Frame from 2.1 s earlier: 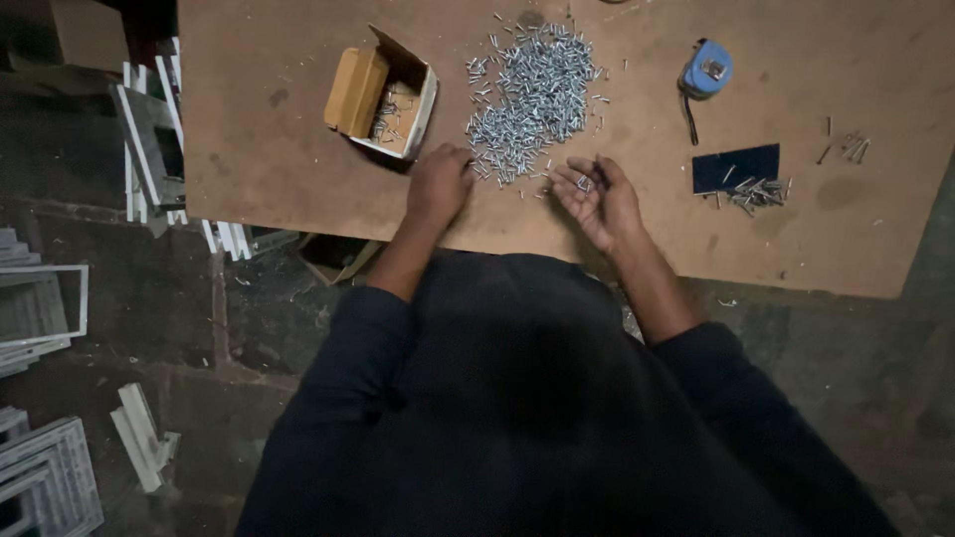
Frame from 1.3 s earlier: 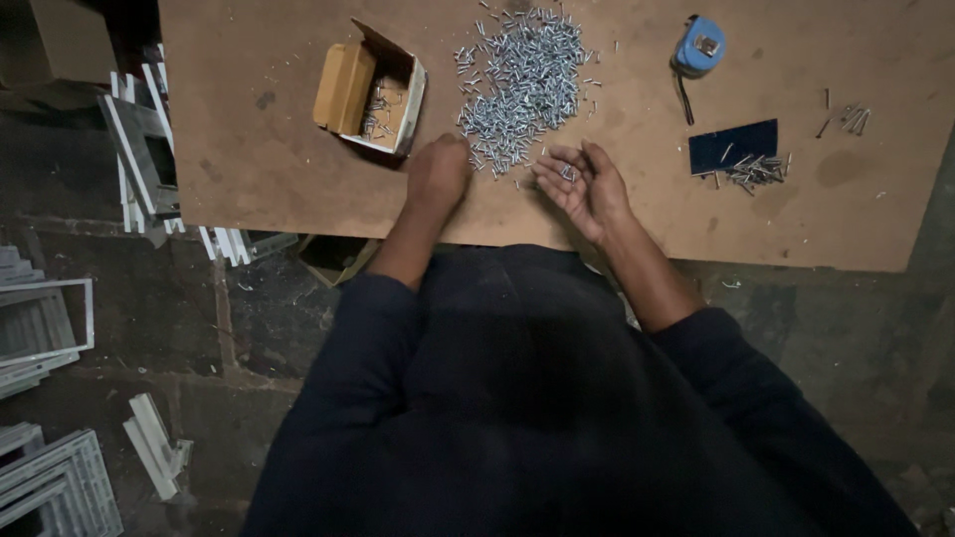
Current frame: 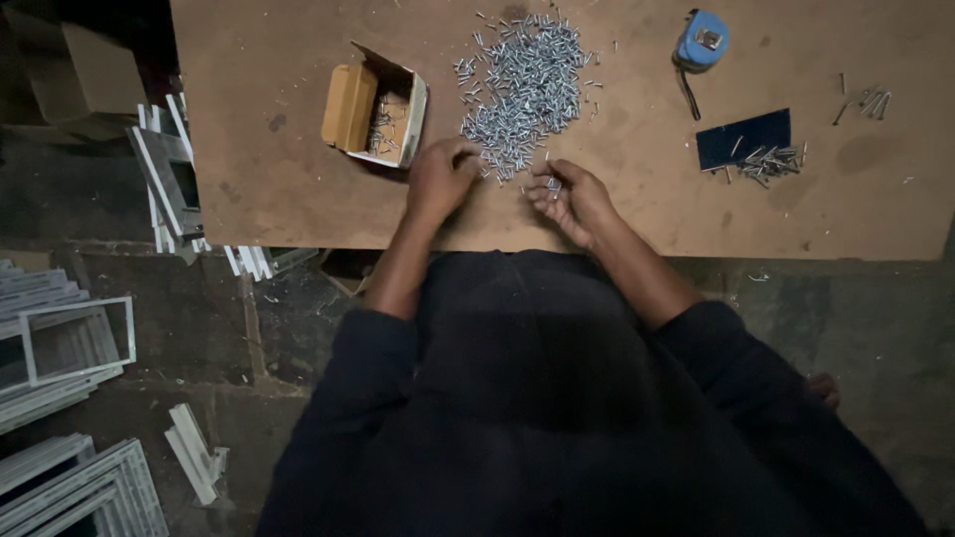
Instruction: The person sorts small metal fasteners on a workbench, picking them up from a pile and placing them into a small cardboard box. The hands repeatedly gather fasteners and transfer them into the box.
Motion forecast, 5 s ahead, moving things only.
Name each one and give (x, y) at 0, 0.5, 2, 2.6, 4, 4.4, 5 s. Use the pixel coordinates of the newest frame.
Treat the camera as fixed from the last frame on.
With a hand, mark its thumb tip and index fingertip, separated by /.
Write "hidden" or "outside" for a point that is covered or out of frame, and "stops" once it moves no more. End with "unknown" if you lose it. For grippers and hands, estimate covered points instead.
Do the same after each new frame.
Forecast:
left hand: (480, 161)/(476, 151) (470, 174)/(466, 168) (496, 181)/(493, 176) (493, 186)/(482, 178) (524, 162)/(526, 152) (496, 184)/(487, 179) (496, 184)/(487, 170)
right hand: (556, 159)/(535, 171) (566, 161)/(544, 167) (567, 164)/(545, 172) (569, 167)/(546, 175) (578, 162)/(555, 170) (565, 172)/(552, 181) (562, 165)/(546, 175)

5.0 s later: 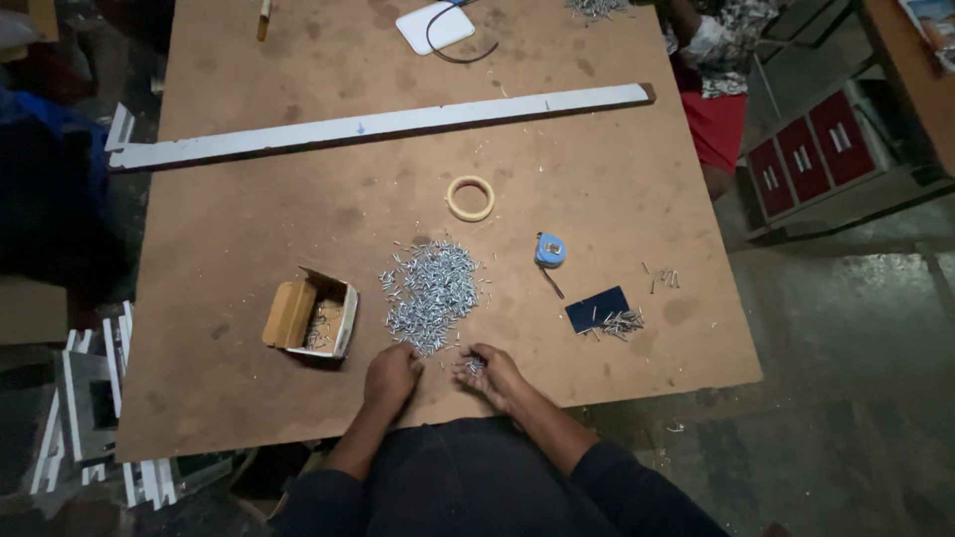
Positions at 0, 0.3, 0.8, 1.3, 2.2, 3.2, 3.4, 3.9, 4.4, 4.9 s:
handful of small silver screws: (473, 367) (473, 367) (482, 361) (483, 366) (486, 370) (475, 347) (473, 349) (474, 352) (471, 358) (466, 358)
handful of small silver screws: hidden hidden hidden hidden (390, 337) (423, 354) (422, 358) (422, 359) hidden hidden
left hand: (420, 365)/(411, 354) (415, 359)/(411, 351) (419, 357)/(408, 351) (398, 353)/(384, 327) (388, 321)/(394, 313) (438, 334)/(445, 331) (440, 340)/(446, 336) (419, 344)/(430, 336) (463, 343)/(470, 341) (453, 349)/(468, 342)
right hand: (474, 343)/(462, 353) (474, 344)/(463, 353) (483, 341)/(476, 351) (488, 345)/(474, 353) (490, 349)/(475, 357) (483, 327)/(463, 332) (480, 330)/(462, 337) (483, 333)/(462, 338) (476, 334)/(460, 343) (474, 336)/(455, 345)

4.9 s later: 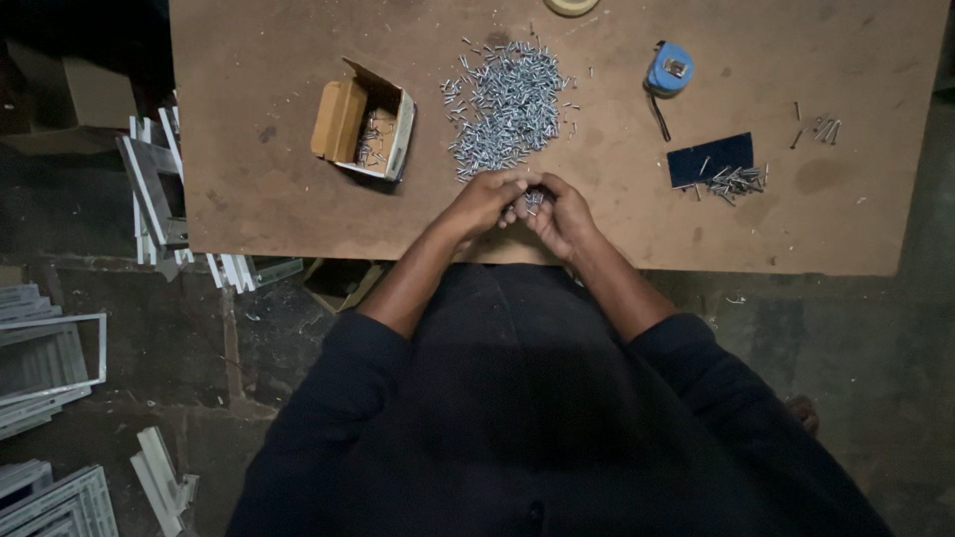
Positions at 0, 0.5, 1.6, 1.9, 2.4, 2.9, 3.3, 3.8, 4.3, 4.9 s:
handful of small silver screws: (533, 198) (534, 199) (532, 198) (494, 168) (386, 136) hidden hidden hidden hidden hidden
handful of small silver screws: hidden hidden hidden (449, 221) (419, 247) (440, 213) (514, 193) (509, 184) (528, 188) (519, 192)
left hand: (519, 187)/(538, 181) (523, 170)/(532, 170) (514, 186)/(520, 186) (443, 189)/(459, 192) (400, 222)/(418, 222) (436, 193)/(441, 178) (533, 174)/(540, 176) (508, 169)/(517, 151) (526, 173)/(538, 173) (498, 181)/(509, 167)
right hand: (546, 175)/(523, 182) (544, 174)/(524, 178) (545, 175)/(527, 181) (501, 146)/(483, 153) (395, 86)/(378, 90) (533, 147)/(497, 155) (558, 163)/(527, 170) (557, 174)/(542, 163) (540, 162)/(535, 177) (545, 181)/(533, 171)

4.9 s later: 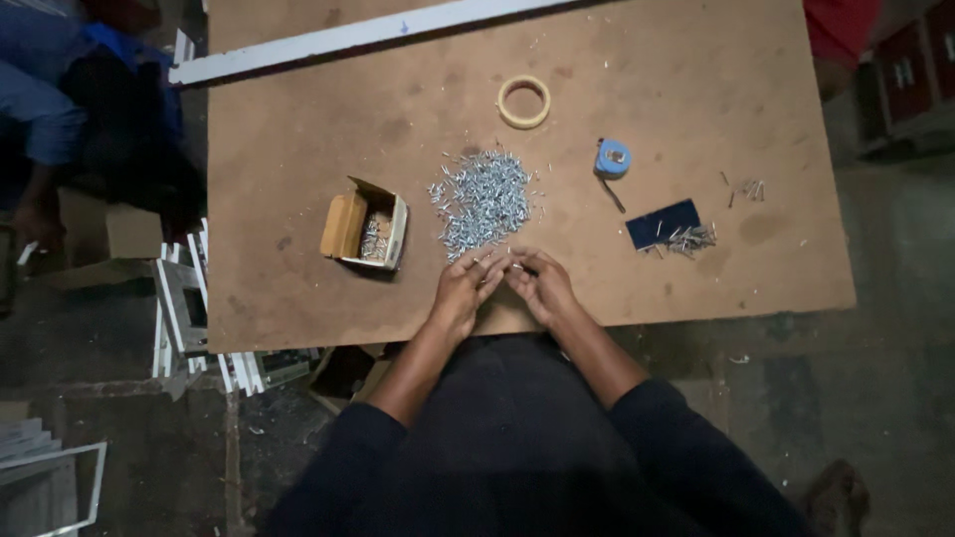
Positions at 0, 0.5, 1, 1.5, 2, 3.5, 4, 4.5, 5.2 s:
handful of small silver screws: (504, 270) (506, 266) (542, 265) (505, 274) (531, 280) (553, 263) (514, 267) hidden hidden
left hand: (484, 261)/(492, 249) (503, 252)/(506, 246) (517, 252)/(527, 231) (483, 253)/(495, 223) (517, 254)/(523, 237) (543, 253)/(546, 241) (502, 254)/(499, 236) (442, 323)/(440, 315) (503, 221)/(489, 176)
right hand: (526, 258)/(515, 251) (524, 238)/(507, 236) (555, 246)/(541, 246) (514, 256)/(502, 258) (543, 264)/(527, 266) (560, 243)/(543, 244) (518, 246)/(500, 248) (409, 214)/(397, 204) (612, 295)/(598, 293)

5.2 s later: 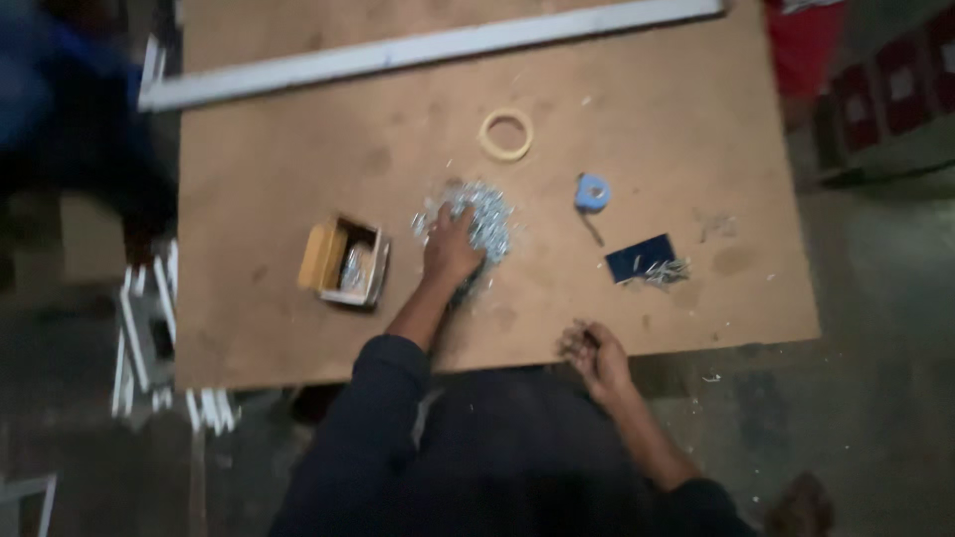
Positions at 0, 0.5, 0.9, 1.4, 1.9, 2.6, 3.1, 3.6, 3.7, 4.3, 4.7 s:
handful of small silver screws: hidden (448, 251) (437, 260) (492, 285) (444, 293) (490, 305) (481, 307) (518, 302) (506, 302) (494, 305) (501, 300)
left hand: (485, 252)/(471, 208) (455, 251)/(457, 245) (446, 239)/(444, 234) (495, 280)/(498, 275) (451, 279)/(455, 272) (495, 307)/(496, 296) (484, 303)/(482, 294) (523, 313)/(514, 304) (509, 312)/(501, 302) (480, 294)/(491, 271) (489, 301)/(489, 285)
right hand: (592, 324)/(578, 322) (549, 316)/(538, 313) (538, 299)/(525, 298) (510, 267)/(494, 269) (484, 293)/(474, 281) (494, 280)/(481, 284) (486, 286)/(471, 288) (522, 282)/(507, 290) (510, 285)/(494, 290) (497, 285)/(481, 286) (509, 279)/(495, 283)

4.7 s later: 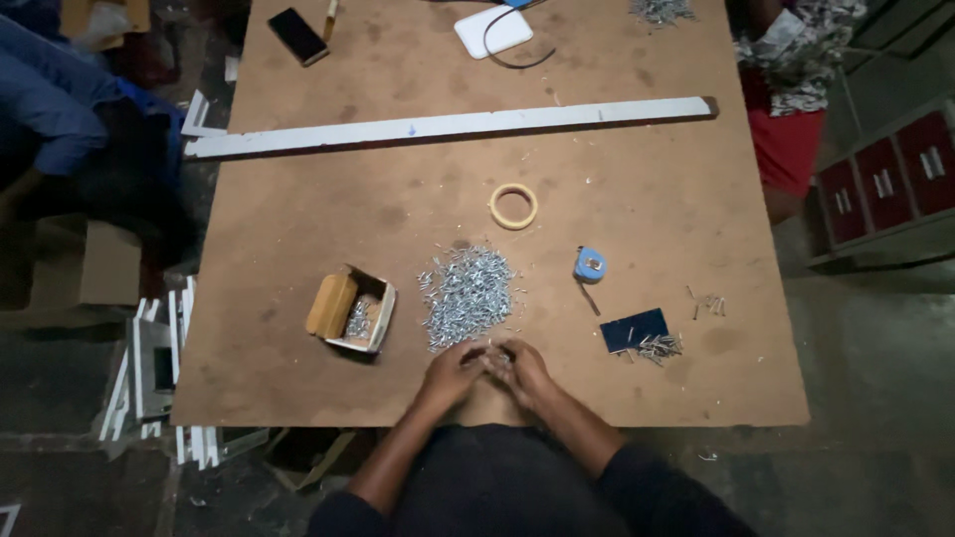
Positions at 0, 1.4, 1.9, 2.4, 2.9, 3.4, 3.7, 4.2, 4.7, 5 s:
handful of small silver screws: hidden (457, 310) (436, 311) (435, 330) (483, 360) (485, 364) (481, 367) (460, 368) (490, 370) (487, 372)
left hand: (485, 360)/(486, 344) (460, 315)/(466, 302) (440, 295)/(446, 287) (442, 309)/(445, 306) (491, 352)/(497, 347) (488, 360)/(493, 353) (475, 353)/(486, 349) (461, 349)/(470, 346) (489, 360)/(496, 353) (468, 356)/(477, 352)
right hand: (506, 339)/(493, 342) (537, 369)/(528, 367) (535, 364)/(522, 365) (520, 357)/(507, 357) (510, 345)/(494, 351) (506, 348)/(491, 352) (497, 360)/(481, 353) (508, 362)/(501, 354) (510, 356)/(492, 358) (509, 361)/(490, 362)

